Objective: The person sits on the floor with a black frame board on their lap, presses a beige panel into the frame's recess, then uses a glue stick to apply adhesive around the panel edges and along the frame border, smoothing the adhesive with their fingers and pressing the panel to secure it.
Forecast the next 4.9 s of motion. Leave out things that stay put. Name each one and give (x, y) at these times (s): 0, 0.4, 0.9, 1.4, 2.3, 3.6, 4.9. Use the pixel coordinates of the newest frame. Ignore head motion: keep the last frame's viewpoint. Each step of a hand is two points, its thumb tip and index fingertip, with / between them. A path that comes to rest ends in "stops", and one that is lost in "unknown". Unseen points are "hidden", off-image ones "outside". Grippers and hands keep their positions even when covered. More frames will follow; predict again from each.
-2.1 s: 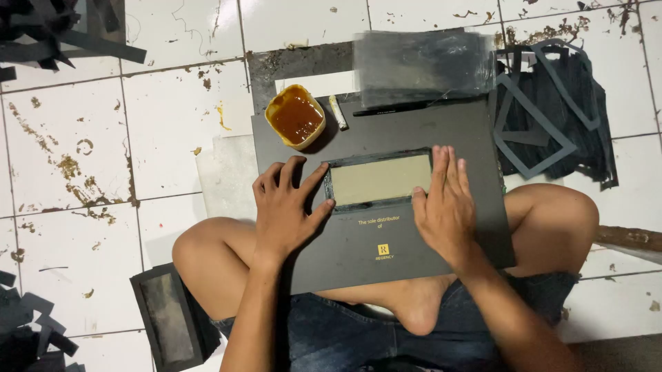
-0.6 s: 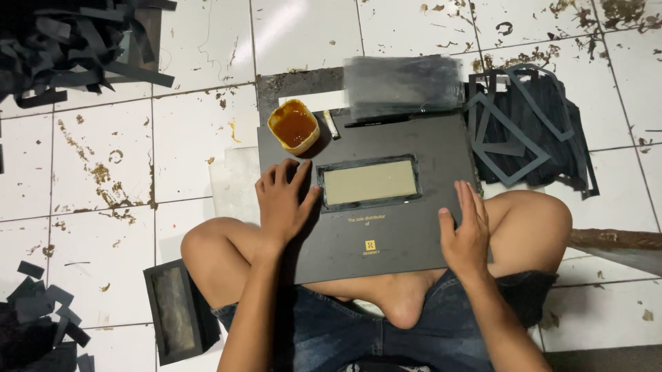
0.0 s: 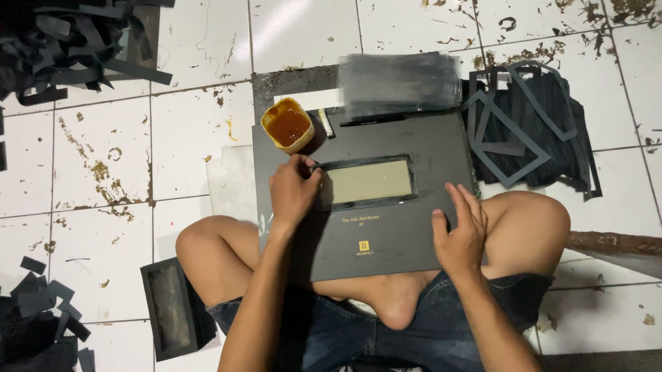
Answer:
black paper frame with clear window: (365, 183) (375, 186) (417, 229) (373, 230) (367, 223) (378, 219) (373, 217)
left hand: (320, 174)/(310, 170) (367, 203)/(364, 193) (394, 241)/(393, 230) (324, 222)/(317, 213) (322, 221)/(328, 201) (336, 244)/(330, 204) (329, 238)/(316, 197)
right hand: (438, 211)/(449, 184) (441, 211)/(453, 186) (461, 216)/(467, 180) (425, 218)/(434, 189) (399, 221)/(397, 194) (431, 233)/(428, 188) (426, 224)/(423, 189)

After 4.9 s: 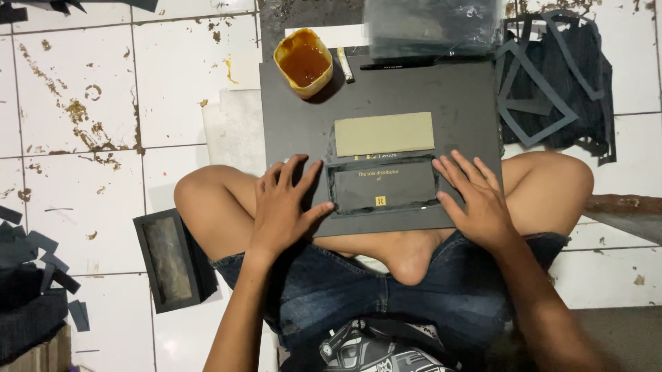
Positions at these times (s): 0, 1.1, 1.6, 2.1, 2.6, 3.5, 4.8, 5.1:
black paper frame with clear window: (383, 186) (382, 184) (386, 206) (405, 223) (379, 190) (374, 189) (381, 189) (380, 189)
left hand: (335, 208)/(322, 162) (318, 185)/(327, 169) (343, 239)/(340, 209) (341, 215)/(340, 208) (332, 204)/(332, 178) (414, 178)/(423, 171) (328, 210)/(328, 182) (329, 212)/(327, 181)
right hand: (440, 195)/(441, 158) (347, 233)/(335, 224) (419, 242)/(423, 206) (455, 215)/(460, 195) (434, 193)/(428, 177) (440, 215)/(423, 200) (361, 239)/(344, 214) (384, 239)/(369, 213)

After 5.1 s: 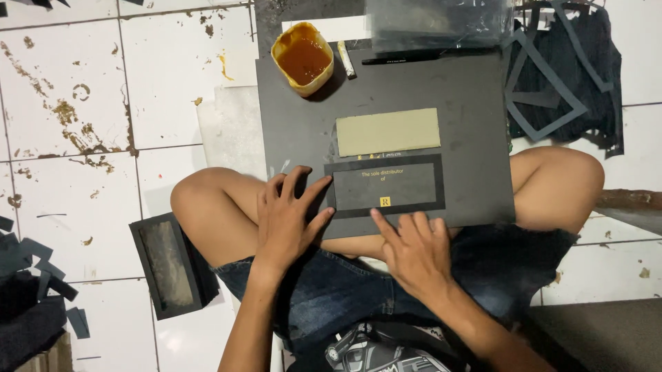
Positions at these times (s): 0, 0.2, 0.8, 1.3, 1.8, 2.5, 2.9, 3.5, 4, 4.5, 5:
black paper frame with clear window: (385, 186) (384, 184) (390, 185) (389, 182) (389, 183) (390, 188) (387, 196) (407, 197) (374, 185) (179, 208) (160, 243)
left hand: (332, 211)/(330, 179) (332, 208)/(330, 177) (324, 184)/(334, 166) (324, 186)/(333, 167) (327, 185)/(334, 165) (334, 186)/(336, 164) (335, 194)/(338, 171) (328, 205)/(316, 176) (302, 202)/(313, 190) (173, 265)/(177, 262) (182, 292)/(193, 289)
right hand: (389, 237)/(373, 211) (447, 231)/(431, 204) (361, 205)/(352, 173) (411, 187)/(398, 163) (456, 181)/(435, 159) (443, 209)/(445, 184) (440, 200)/(443, 180) (463, 207)/(452, 190) (452, 179)/(435, 166) (207, 157)/(196, 147) (148, 194)/(143, 196)

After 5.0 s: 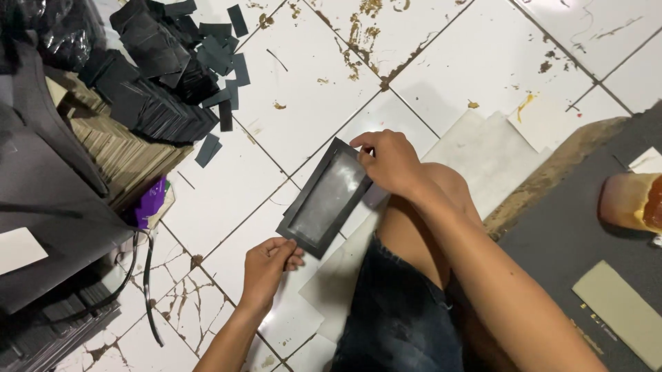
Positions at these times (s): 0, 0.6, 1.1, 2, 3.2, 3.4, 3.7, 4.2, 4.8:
left hand: (291, 244)/(299, 250) (297, 239)/(301, 245) (293, 236)/(294, 245) (367, 184)/(338, 141) (333, 238)/(297, 189) (331, 239)/(296, 190) (347, 250)/(292, 188) (364, 228)/(361, 235) (551, 365)/(550, 362)
right hand: (366, 157)/(354, 149) (371, 160)/(362, 152) (363, 155)/(355, 145) (394, 122)/(386, 106) (362, 146)/(363, 138) (365, 148)/(363, 142) (374, 133)/(374, 117) (402, 251)/(393, 230) outside

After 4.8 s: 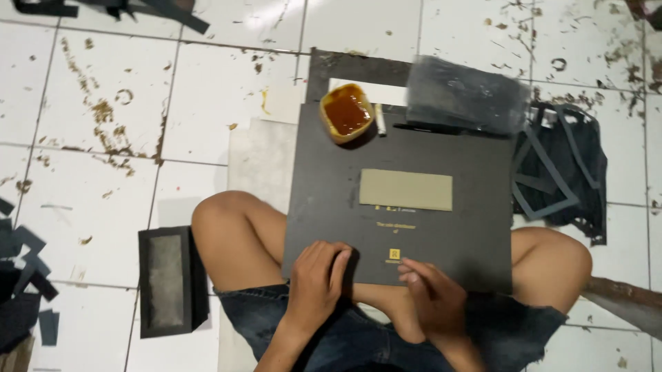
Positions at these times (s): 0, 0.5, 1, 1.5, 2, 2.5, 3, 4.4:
dark gray paper frame: (540, 170) (540, 170) (529, 173) (648, 208) (445, 286) (416, 222) (415, 213) (418, 190)
left hand: (347, 255)/(347, 253) (426, 245)/(427, 240) (452, 239)/(455, 237) (460, 236)/(460, 234) (384, 236)/(391, 243) (356, 227)/(348, 199) (366, 225)/(354, 198) (372, 201)/(374, 183)
right hand: (411, 278)/(406, 263) (542, 213)/(544, 206) (553, 198)/(564, 197) (636, 227)/(639, 228) (513, 280)/(512, 268) (474, 238)/(488, 216) (461, 242)/(473, 222) (462, 218)/(465, 202)

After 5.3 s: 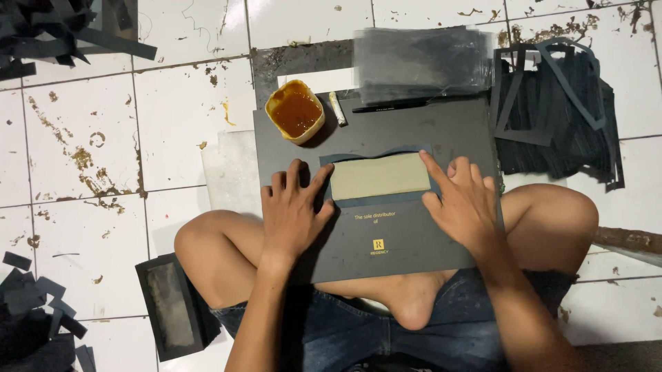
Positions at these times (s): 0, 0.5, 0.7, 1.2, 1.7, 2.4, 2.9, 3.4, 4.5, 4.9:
right hand: (432, 195)/(423, 158) (431, 197)/(423, 160) (433, 196)/(425, 156) (430, 194)/(427, 156) (432, 184)/(425, 160) (433, 180)/(423, 154) (438, 190)/(433, 162) (436, 189)/(436, 160) (336, 186)/(338, 159) (335, 183)/(335, 158)

